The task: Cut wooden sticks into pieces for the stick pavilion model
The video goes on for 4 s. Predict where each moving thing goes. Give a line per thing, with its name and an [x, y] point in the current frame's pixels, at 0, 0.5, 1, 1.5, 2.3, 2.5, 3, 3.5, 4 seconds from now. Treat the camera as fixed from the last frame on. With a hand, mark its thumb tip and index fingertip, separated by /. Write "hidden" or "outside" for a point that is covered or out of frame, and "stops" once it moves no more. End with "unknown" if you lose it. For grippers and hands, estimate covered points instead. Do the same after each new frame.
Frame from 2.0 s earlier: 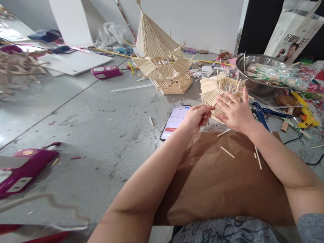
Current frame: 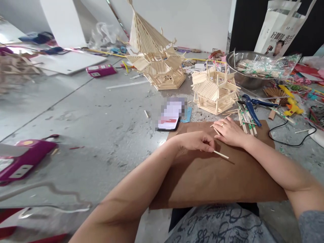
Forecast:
small bunch of wooden sticks: [220, 154] [219, 125] [220, 123] [221, 128] stops
left hand: [214, 152]/[211, 155] [216, 130]/[212, 133] [219, 128]/[215, 132] [221, 131]/[223, 129] [224, 131]/[225, 133] [224, 131]/[225, 133] [224, 132]/[225, 134] [223, 132]/[225, 133] [223, 133]/[224, 136]
right hand: [215, 137]/[213, 127] [228, 126]/[229, 127] [223, 120]/[225, 119] [221, 126]/[221, 126] [221, 131]/[222, 129] [220, 131]/[222, 128] [220, 132]/[221, 129] [220, 131]/[221, 130] [220, 131]/[220, 131]

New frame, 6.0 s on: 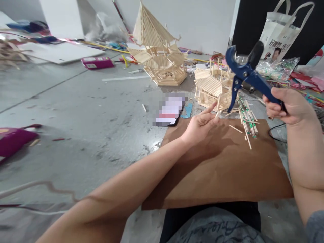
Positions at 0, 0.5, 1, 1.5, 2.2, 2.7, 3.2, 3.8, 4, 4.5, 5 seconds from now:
blue pipe cutter: [248, 76] [240, 93] [242, 95] [223, 110] [220, 114] [220, 114] [235, 113] [238, 117] [238, 116] [252, 110] [253, 115]
small bunch of wooden sticks: [218, 115] [218, 117] [217, 115] [205, 108] [204, 109] [208, 110] [224, 108] [227, 114] [227, 113] [223, 116] [225, 116]
left hand: [220, 119]/[220, 125] [222, 122]/[220, 128] [220, 119]/[221, 125] [206, 110]/[207, 116] [206, 111]/[206, 113] [206, 113]/[206, 117] [223, 113]/[220, 121] [227, 117]/[226, 123] [227, 117]/[226, 123] [226, 116]/[224, 121] [229, 118]/[227, 122]
right hand: [270, 88]/[267, 100] [245, 110]/[232, 109] [240, 112]/[230, 109] [225, 125]/[226, 107] [224, 128]/[222, 116] [227, 126]/[225, 118] [237, 125]/[238, 121] [243, 128]/[244, 125] [244, 126]/[245, 124] [250, 119]/[261, 108] [249, 117]/[258, 109]

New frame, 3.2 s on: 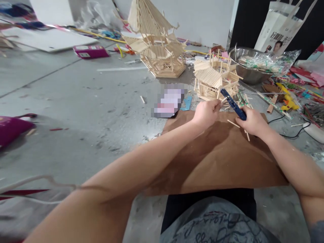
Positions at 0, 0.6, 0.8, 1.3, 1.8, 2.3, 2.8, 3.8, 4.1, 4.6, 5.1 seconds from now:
blue pipe cutter: [234, 105] [236, 110] [237, 109] [251, 103] [251, 108] stops
small bunch of wooden sticks: [223, 101] [226, 108] [226, 107] [221, 109] [223, 109] [226, 113] [229, 117] [223, 112] [221, 110] [219, 109] [223, 112]
short wooden stick: [233, 124] [233, 124] [233, 124] [233, 124] [233, 124] [235, 123] [234, 119] [253, 94] hidden hidden hidden
left hand: [221, 105]/[219, 114] [225, 110]/[225, 117] [225, 110]/[225, 116] [225, 109]/[223, 114] [227, 111]/[226, 115] [231, 115]/[229, 118] [235, 118]/[235, 120] [225, 114]/[225, 116] [223, 111]/[223, 115] [222, 110]/[221, 114] [226, 114]/[225, 117]
right hand: [236, 119]/[237, 114] [242, 121]/[243, 119] [243, 120]/[244, 118] [248, 113]/[259, 103] [248, 111]/[257, 103] [236, 123]/[235, 124] [231, 118]/[233, 119] [252, 94]/[253, 95] [236, 102]/[234, 104] [235, 106]/[232, 106] [225, 112]/[225, 112]

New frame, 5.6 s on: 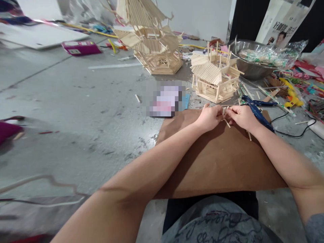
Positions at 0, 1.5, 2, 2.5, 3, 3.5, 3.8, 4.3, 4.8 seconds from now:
small bunch of wooden sticks: [224, 112] [223, 111] [220, 107] [219, 107] [220, 110] [222, 113] [223, 112] stops
short wooden stick: [227, 124] [227, 124] [231, 121] [238, 95] [225, 102] [225, 112] [225, 112] [224, 112] [229, 108]
right hand: [226, 111]/[226, 118] [227, 116]/[230, 115] [235, 122]/[231, 122] [239, 96]/[237, 97] [230, 106]/[226, 106] [224, 114]/[225, 113] [224, 114]/[224, 113] [223, 114]/[224, 112] [229, 107]/[231, 107]

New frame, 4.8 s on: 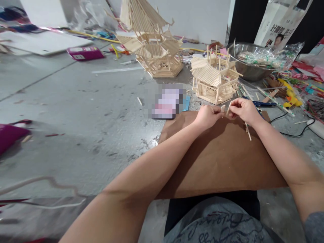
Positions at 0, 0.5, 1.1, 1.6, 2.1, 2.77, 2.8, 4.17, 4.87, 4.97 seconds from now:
short wooden stick: [229, 109] [261, 92] hidden hidden hidden hidden hidden hidden hidden hidden
thin wooden stick: hidden hidden hidden hidden hidden [227, 113] [228, 113] [254, 95] hidden hidden
right hand: [228, 108]/[231, 108] [262, 94]/[263, 92] [239, 108]/[240, 108] [230, 107]/[225, 105] [231, 103]/[229, 104] [226, 113]/[226, 113] [226, 112]/[226, 113] [254, 98]/[252, 94] [238, 110]/[238, 114] [235, 110]/[238, 113]

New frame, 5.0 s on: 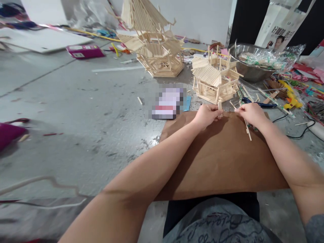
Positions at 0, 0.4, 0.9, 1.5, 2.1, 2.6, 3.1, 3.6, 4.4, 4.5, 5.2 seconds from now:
small bunch of wooden sticks: [220, 109] [220, 109] [220, 109] [222, 110] [222, 112] [223, 112] [224, 113] [225, 114] [227, 119] [228, 117] [225, 118]
longer wooden stick: [235, 108] [236, 107] [231, 108] [230, 108] [228, 110] [226, 110] [226, 109] [228, 109] [232, 111] [234, 109] [229, 114]
left hand: [223, 111]/[223, 114] [223, 112]/[223, 115] [224, 111]/[223, 115] [225, 113]/[225, 115] [225, 116]/[222, 119] [225, 116]/[222, 120] [224, 117]/[221, 121] [224, 117]/[222, 121] [232, 123]/[233, 123] [233, 120]/[234, 123] [228, 122]/[225, 125]
right hand: [236, 111]/[238, 114] [240, 113]/[238, 111] [238, 112]/[237, 112] [227, 114]/[228, 115] [227, 117]/[225, 118] [225, 118]/[223, 118] [226, 119]/[225, 119] [228, 116]/[226, 115] [224, 114]/[227, 113] [226, 113]/[228, 111] [225, 118]/[225, 120]

